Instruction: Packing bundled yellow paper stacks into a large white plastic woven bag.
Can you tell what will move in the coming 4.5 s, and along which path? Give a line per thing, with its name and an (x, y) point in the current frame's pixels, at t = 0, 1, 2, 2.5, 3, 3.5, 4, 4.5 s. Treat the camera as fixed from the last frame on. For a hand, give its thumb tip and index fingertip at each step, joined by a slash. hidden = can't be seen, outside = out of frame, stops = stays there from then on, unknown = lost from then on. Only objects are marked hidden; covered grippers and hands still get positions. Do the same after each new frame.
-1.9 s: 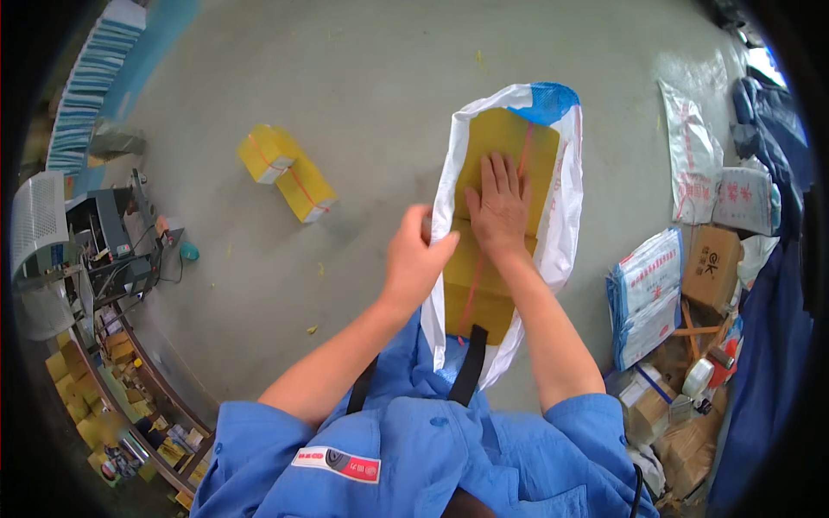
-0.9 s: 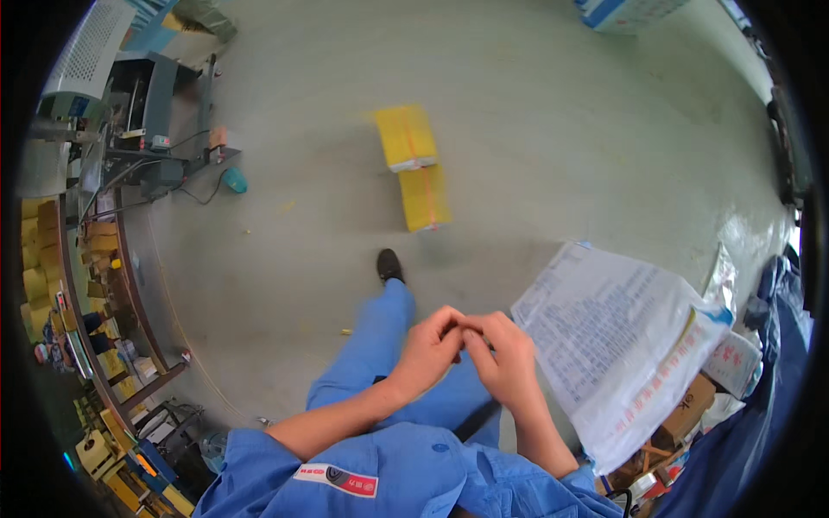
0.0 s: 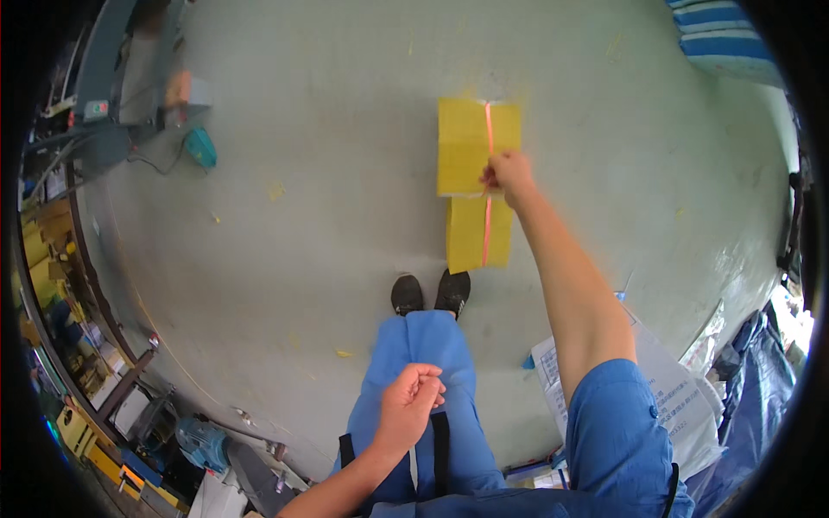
large white woven bag: (648, 395) (648, 395) (632, 436) (637, 450) (642, 465) (646, 475) (649, 478) (655, 483)
yellow paper bundle with red strap: (479, 148) outside (667, 509) (634, 507) (624, 504) (617, 499) stops
left hand: (434, 380)/(439, 373) outside outside outside outside outside (662, 480)/(645, 467) (657, 487)/(647, 468)
right hand: (491, 162)/(490, 165) outside (661, 513)/(659, 516) (629, 516)/(626, 517) (616, 517)/(615, 516) (613, 514)/(609, 513) (634, 502)/(637, 498) (639, 497)/(636, 498)

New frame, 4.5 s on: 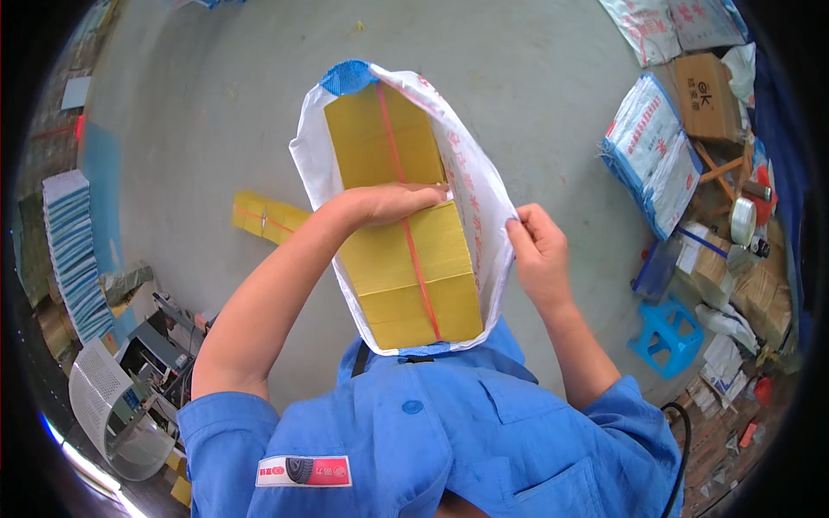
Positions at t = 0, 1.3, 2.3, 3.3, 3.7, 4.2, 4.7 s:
large white woven bag: (404, 210) (495, 155) stops
yellow paper bundle with red strap: (285, 225) (285, 225) (285, 225) (274, 251) (236, 295) (261, 329) (305, 111)
left hand: (445, 197)/(445, 192) (395, 212)/(389, 220) (261, 286)/(261, 280) (281, 268)/(276, 261) (230, 314)/(239, 299) (216, 333)/(258, 304) (285, 195)/(245, 130)
right hand: (514, 220)/(511, 227) (430, 215)/(431, 200) (263, 290)/(262, 288) (283, 254)/(283, 254) (232, 330)/(233, 327) (253, 414)/(241, 412) (356, 181)/(325, 181)

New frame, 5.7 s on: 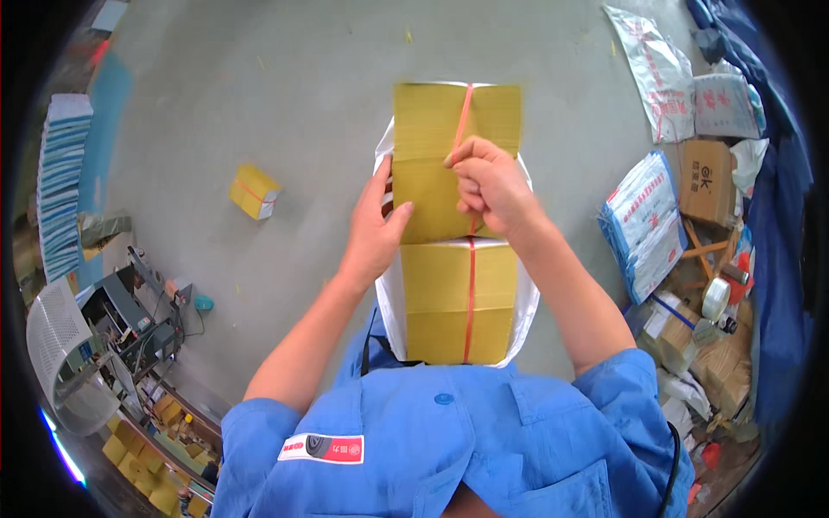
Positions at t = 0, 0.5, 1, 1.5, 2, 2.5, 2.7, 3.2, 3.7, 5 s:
large white woven bag: (456, 253) (456, 253) (438, 257) (439, 247) (438, 236) (460, 230) (453, 226) (461, 232) (460, 237) (443, 221)
yellow paper bundle with red strap: (456, 162) (457, 159) (439, 180) (438, 178) (447, 198) (456, 206) (451, 204) (462, 200) (465, 195) (445, 198)
left hand: (410, 203)/(393, 155) (478, 62)/(466, 61) (467, 99)/(464, 112) (473, 109)/(468, 117) (487, 123)/(483, 137) (489, 129)/(480, 145) (469, 125)/(458, 140) (459, 114)/(453, 118) (455, 126)/(455, 136) (445, 124)/(440, 123)
right hand: (465, 163)/(460, 159) (465, 179)/(455, 184) (511, 179)/(506, 154) (505, 162)/(509, 159) (508, 112)/(511, 123) (517, 125)/(528, 129) (505, 116)/(512, 119) (464, 107)/(455, 100) (435, 117)/(443, 110) (489, 95)/(481, 94)

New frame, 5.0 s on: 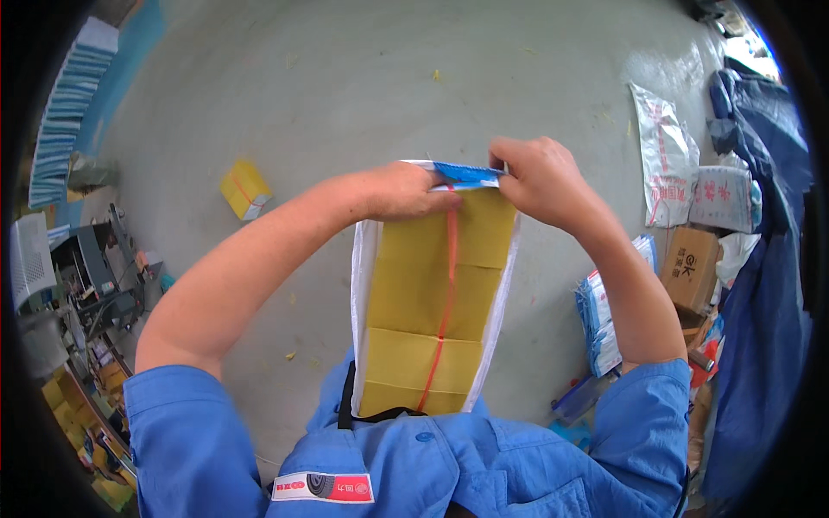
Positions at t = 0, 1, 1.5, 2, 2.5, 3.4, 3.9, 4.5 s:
large white woven bag: (434, 291) (431, 291) (432, 295) (429, 289) (438, 284) (432, 289) (438, 281) (432, 274)
yellow paper bundle with red strap: (440, 265) (423, 272) (422, 261) (432, 242) (448, 238) stops
left hand: (462, 199)/(455, 191) (469, 195)/(446, 205) (456, 191)/(445, 187) (459, 294)/(456, 240) (349, 280)/(376, 266) (380, 189)/(359, 147) (430, 213)/(397, 146) (385, 324)/(373, 266)
right hand: (512, 179)/(505, 175) (473, 150)/(473, 163) (469, 170)/(471, 176) (478, 331)/(488, 328) (495, 305)/(483, 289) (556, 237)/(548, 206) (531, 213)/(520, 192) (469, 378)/(475, 371)

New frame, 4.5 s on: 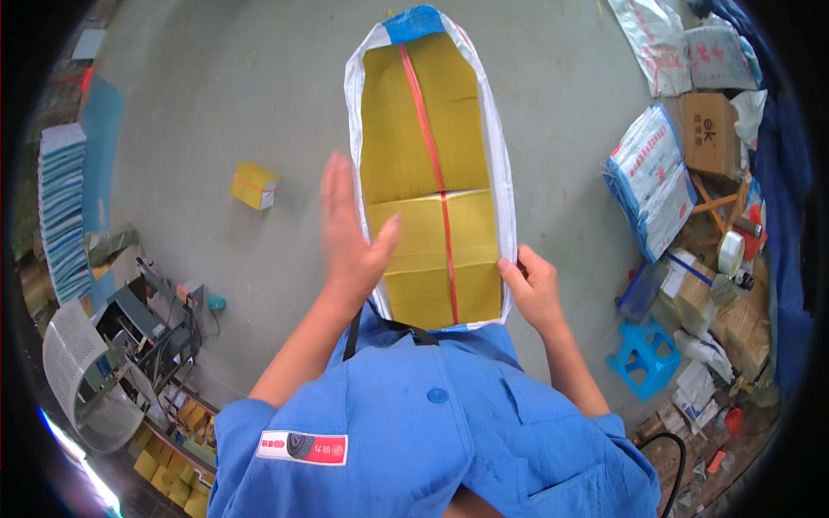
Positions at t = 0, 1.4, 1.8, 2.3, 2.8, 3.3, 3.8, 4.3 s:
large white woven bag: (433, 175) (431, 195) (423, 180) (414, 185) (415, 177) (414, 193) (403, 202) (410, 198)
yellow paper bundle with red strap: (438, 259) (438, 278) (420, 259) (416, 266) (415, 263) (395, 262) (379, 267) (392, 265)
yellow paper bundle with red strap: (422, 119) (423, 144) (411, 123) (398, 131) (402, 114) (409, 136) (400, 135) (418, 126)
left hand: (391, 227)/(356, 171) (365, 222)/(375, 201) (348, 212)/(362, 187) (343, 211)/(355, 188) (339, 206)/(355, 174) (330, 197)/(334, 196) (366, 316)/(347, 314) (398, 326)/(393, 318)
right hand: (502, 264)/(507, 257) (502, 220)/(487, 191) (499, 202)/(479, 177) (487, 202)/(470, 174) (495, 201)/(474, 170) (482, 230)/(465, 213) (422, 60)/(401, 30) (442, 36)/(431, 41)

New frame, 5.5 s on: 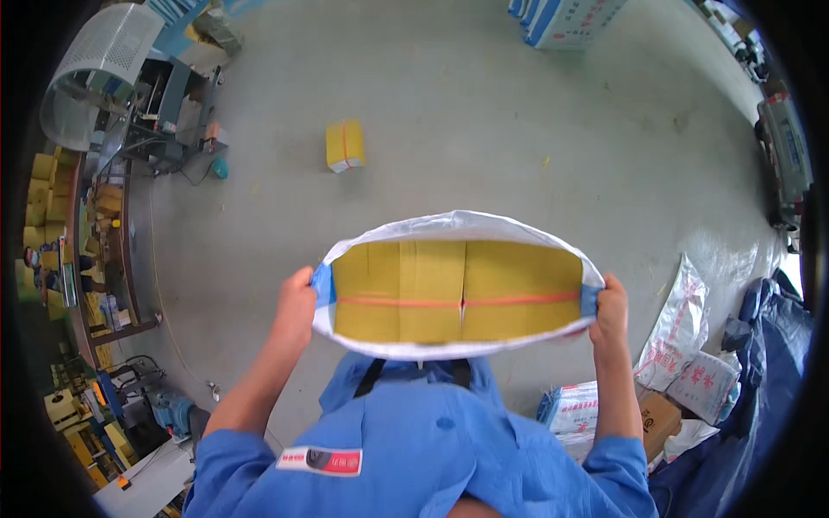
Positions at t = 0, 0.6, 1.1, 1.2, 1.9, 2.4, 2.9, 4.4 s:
large white woven bag: (457, 286) (461, 297) (457, 289) (473, 286) (642, 169) (678, 88) (669, 35) outside
yellow paper bundle with red strap: (399, 291) (406, 293) (405, 290) (424, 285) (595, 139) (646, 63) (645, 16) outside
yellow paper bundle with red strap: (522, 287) (516, 297) (507, 289) (522, 287) (682, 210) (710, 119) (695, 58) (640, 3)
left hand: (319, 289)/(323, 286) (326, 295)/(326, 293) (347, 276)/(357, 272) (359, 273)/(370, 267) (525, 90)/(541, 83) (595, 25)/(604, 21) outside outside
right hand: (592, 298)/(591, 287) (585, 307)/(584, 295) (570, 302)/(566, 300) (576, 297)/(573, 296) (698, 277)/(703, 258) (730, 177)/(732, 165) (719, 103)/(718, 94) (660, 16)/(659, 14)

